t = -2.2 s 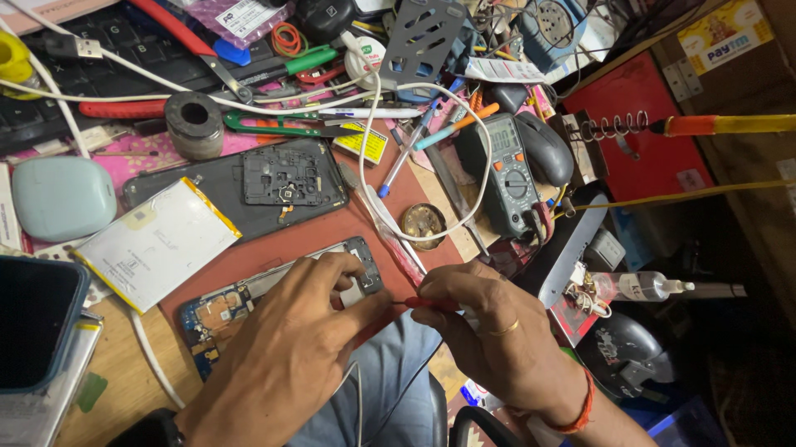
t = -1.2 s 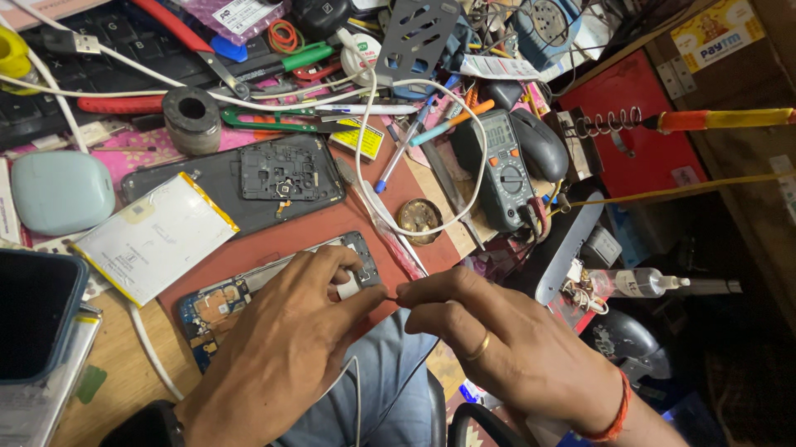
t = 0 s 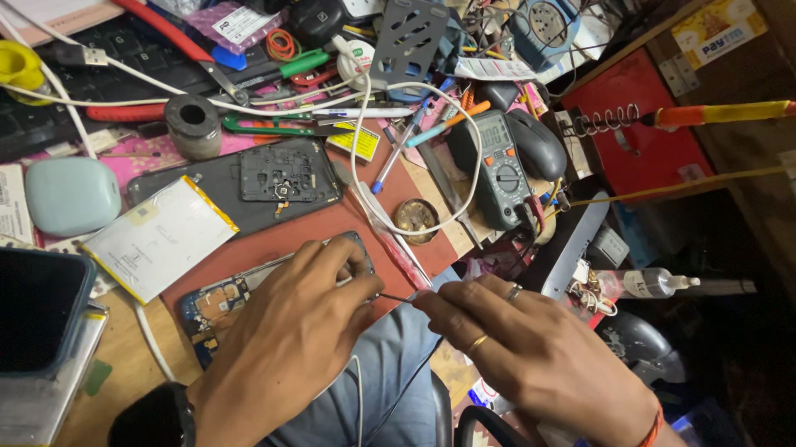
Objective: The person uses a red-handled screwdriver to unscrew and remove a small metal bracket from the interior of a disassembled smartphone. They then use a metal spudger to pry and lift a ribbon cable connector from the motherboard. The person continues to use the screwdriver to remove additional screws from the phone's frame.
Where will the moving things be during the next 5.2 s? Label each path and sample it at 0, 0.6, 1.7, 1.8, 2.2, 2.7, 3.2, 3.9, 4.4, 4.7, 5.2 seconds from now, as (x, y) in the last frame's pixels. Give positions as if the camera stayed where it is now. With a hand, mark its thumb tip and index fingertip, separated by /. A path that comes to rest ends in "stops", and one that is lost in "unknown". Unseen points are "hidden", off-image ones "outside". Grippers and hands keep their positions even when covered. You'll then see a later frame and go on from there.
red-handled screwdriver: (413, 302) (460, 297) (543, 249) (544, 251) (508, 268) (407, 317) (411, 317) (411, 324) (410, 322) (402, 321) (401, 321)
left hand: (367, 316)/(369, 291) (367, 334)/(364, 316) (383, 328)/(363, 321) (383, 320)/(367, 314) (334, 280)/(360, 255) (328, 307)/(332, 285) (340, 299)/(343, 284) (336, 322)/(353, 304) (340, 316)/(351, 294) (345, 314)/(350, 300) (351, 313)/(351, 296)
right hand: (468, 360)/(425, 292) (485, 332)/(468, 285) (558, 257)/(558, 240) (560, 260)/(561, 242) (520, 281)/(515, 262) (432, 331)/(417, 314) (430, 328)/(421, 309) (424, 338)/(418, 320) (422, 339)/(416, 320) (419, 331)/(413, 319) (417, 331)/(412, 319)

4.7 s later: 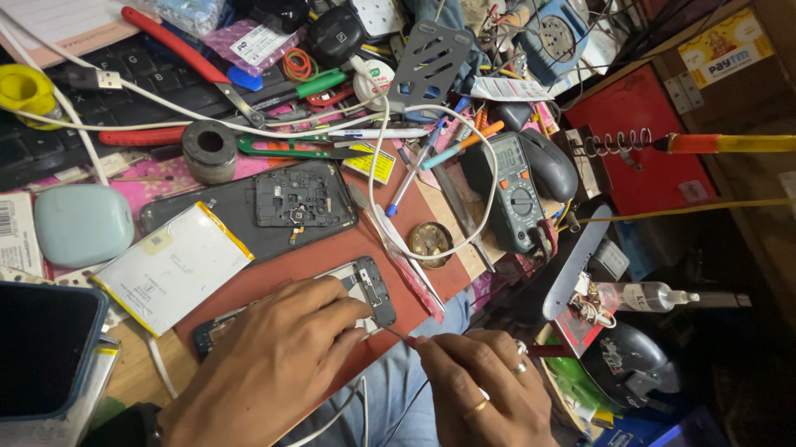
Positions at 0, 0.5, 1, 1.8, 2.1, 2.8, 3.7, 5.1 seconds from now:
red-handled screwdriver: (412, 341) (412, 341) (421, 340) (445, 341) (443, 338) (480, 225) (453, 211) (453, 211)
disassembled smartphone frame: (296, 320) (296, 320) (296, 320) (296, 320) (296, 320) (298, 312) (302, 331) (329, 323)
left hand: (354, 333)/(358, 318) (359, 332)/(359, 314) (355, 331)/(358, 312) (302, 290)/(337, 242) (262, 220)/(288, 174) (308, 338)/(297, 274) (300, 370)/(311, 276) (332, 332)/(374, 307)
right hand: (428, 352)/(424, 341) (427, 352)/(423, 341) (432, 350)/(431, 343) (453, 344)/(457, 332) (451, 342)/(454, 328) (464, 223)/(474, 216) (450, 298)/(460, 284) unknown

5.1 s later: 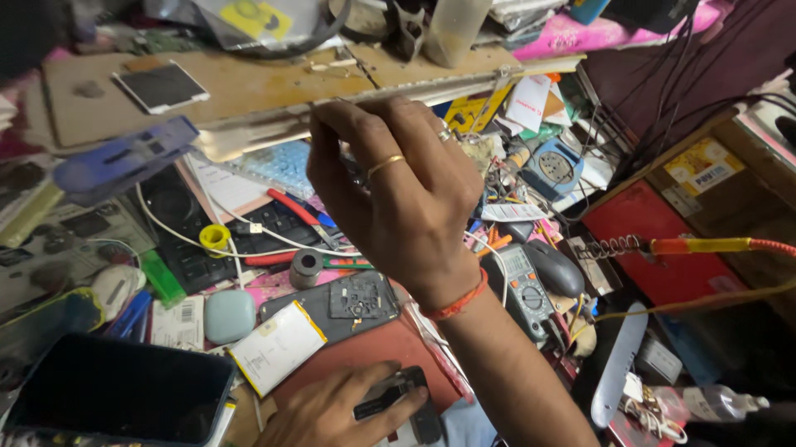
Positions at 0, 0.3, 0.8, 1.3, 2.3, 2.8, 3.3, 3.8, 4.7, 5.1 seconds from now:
disassembled smartphone frame: (379, 410) (378, 415) (378, 437) (374, 441) (370, 443) (370, 439) (365, 440) (360, 436) (355, 434) (354, 432)
thin metal pry pin: hidden hidden hidden outside (428, 441) (430, 440) (426, 435) (419, 429) (411, 423) (414, 415)
left hand: (381, 422)/(417, 397) (375, 431)/(413, 402) (398, 444)/(410, 429) outside/(410, 437) outside/(393, 411) outside/(393, 402) outside/(394, 403) outside/(390, 397) outside/(395, 388) outside/(391, 383)
right hand: (320, 116)/(326, 101) (435, 233)/(453, 229) outside outside (443, 441)/(456, 435) (445, 445)/outside (441, 440)/(458, 439) (432, 432)/(447, 429) (423, 418)/(429, 415) (430, 415)/(435, 411)

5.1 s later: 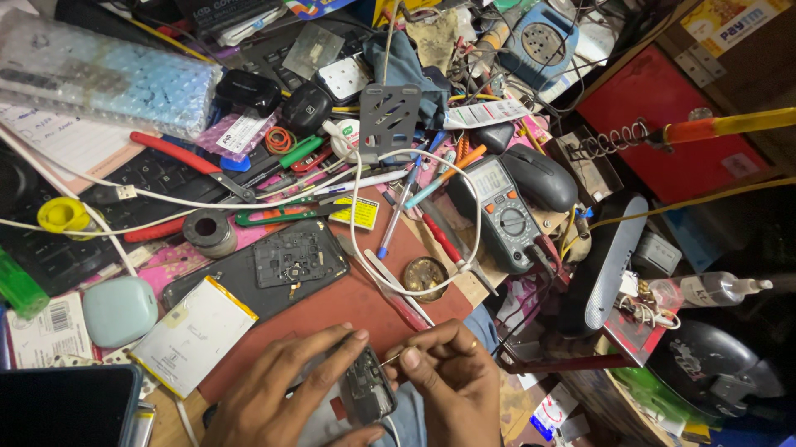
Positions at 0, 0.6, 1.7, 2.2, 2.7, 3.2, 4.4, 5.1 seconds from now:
disassembled smartphone frame: (313, 400) (306, 397) (293, 392) (288, 387) stops
small black phone bracket: (369, 385) hidden (355, 407) (374, 416) (354, 425) (355, 424) (299, 399) (307, 407)
pink translucent toothbrush: (403, 305) (403, 305) (403, 305) (403, 305) (403, 305) (403, 305) (447, 337) (444, 427)
thin metal pry pin: (391, 359) hidden (382, 343) stops
left hand: (373, 424)/(355, 335) (369, 417)/(333, 336) (343, 431)/(333, 337) (346, 446)/(362, 416) outside/(343, 390) outside/(323, 379) (313, 402)/(321, 385) (306, 420)/(322, 394)
right hand: (410, 353)/(416, 346) (401, 346)/(406, 318) (400, 418)/(413, 413) (396, 429)/(408, 421) (400, 428)/(415, 435) (400, 427)/(413, 433) (440, 330)/(448, 324) (459, 432)/(458, 419)

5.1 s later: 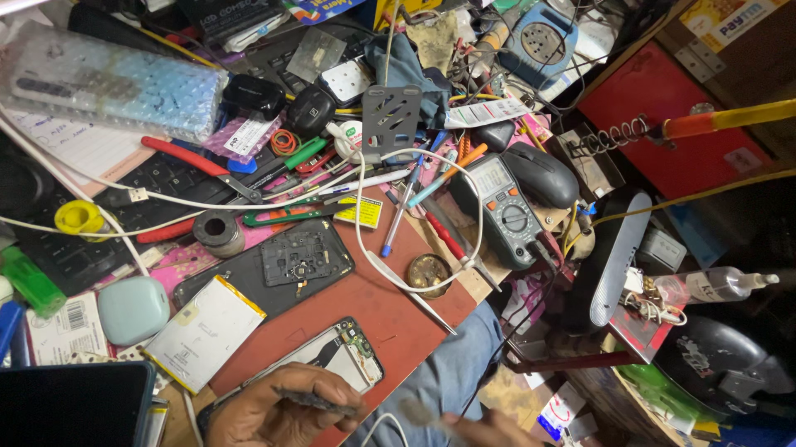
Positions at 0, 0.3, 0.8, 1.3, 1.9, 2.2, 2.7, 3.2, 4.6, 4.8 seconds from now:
small black phone bracket: (315, 401) (348, 444) (310, 423) (307, 422) (353, 406) (327, 400) (358, 425) (357, 436) hidden hidden
pink translucent toothbrush: (450, 426) (447, 427) (442, 429) (437, 430) (406, 429) (461, 412) (447, 424) (431, 438) (515, 429) outside
left hand: (314, 418)/(329, 393) (350, 441)/(374, 424) (306, 443)/(337, 420) (303, 441)/(332, 418) (347, 431)/(355, 415) (331, 427)/(331, 414) (374, 424)/(398, 413) outside/(376, 418) outside/(386, 441) outside/(388, 445)
right hand: (466, 431)/(464, 418) (429, 444)/(432, 434) (452, 444)/(449, 429) (460, 440)/(452, 418) outside/(433, 418) (474, 438)/(461, 409) (405, 436)/(396, 424) (459, 444)/(450, 438) outside/(507, 423) outside/(504, 435)

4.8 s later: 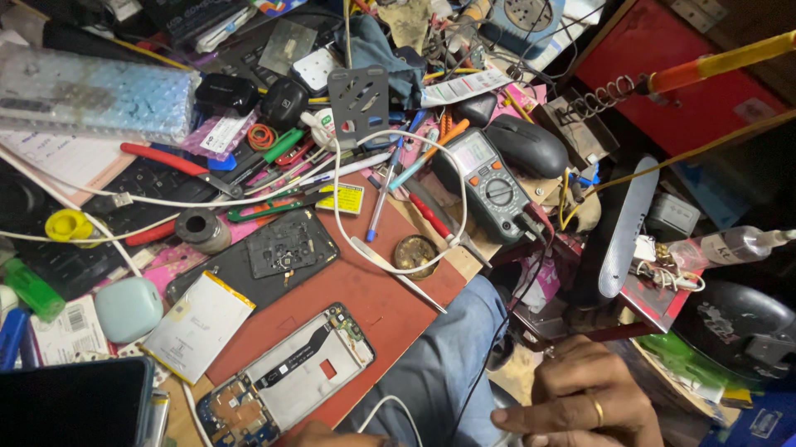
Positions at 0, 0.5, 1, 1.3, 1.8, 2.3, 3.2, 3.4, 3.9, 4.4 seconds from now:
disassembled smartphone frame: (286, 375) (286, 375) (286, 375) (286, 375) (286, 375) (286, 375) (286, 375) (286, 375) (303, 385) (307, 375)
small black phone bracket: hidden hidden (387, 443) (385, 442) (367, 430) (294, 388) hidden hidden (272, 253) (272, 253)
pink translucent toothbrush: (504, 438) (469, 434) outside (478, 432) (485, 414) (517, 353) (416, 210) (411, 218) stops
left hand: outside/(399, 427) outside/(401, 433) outside/(398, 439) outside/(401, 436) (399, 417)/(406, 419) (312, 410)/(310, 392) (247, 280)/(254, 247) (252, 302)/(262, 252) (364, 404)/(327, 332) (378, 397)/(334, 336)
right hand: (543, 438)/(501, 410) (499, 441)/(475, 407) outside/(460, 422) (500, 440)/(471, 400) (508, 427)/(489, 389) (528, 367)/(518, 345) (444, 248)/(450, 201) (437, 296)/(433, 268) (392, 418)/(394, 358) (398, 419)/(404, 358)

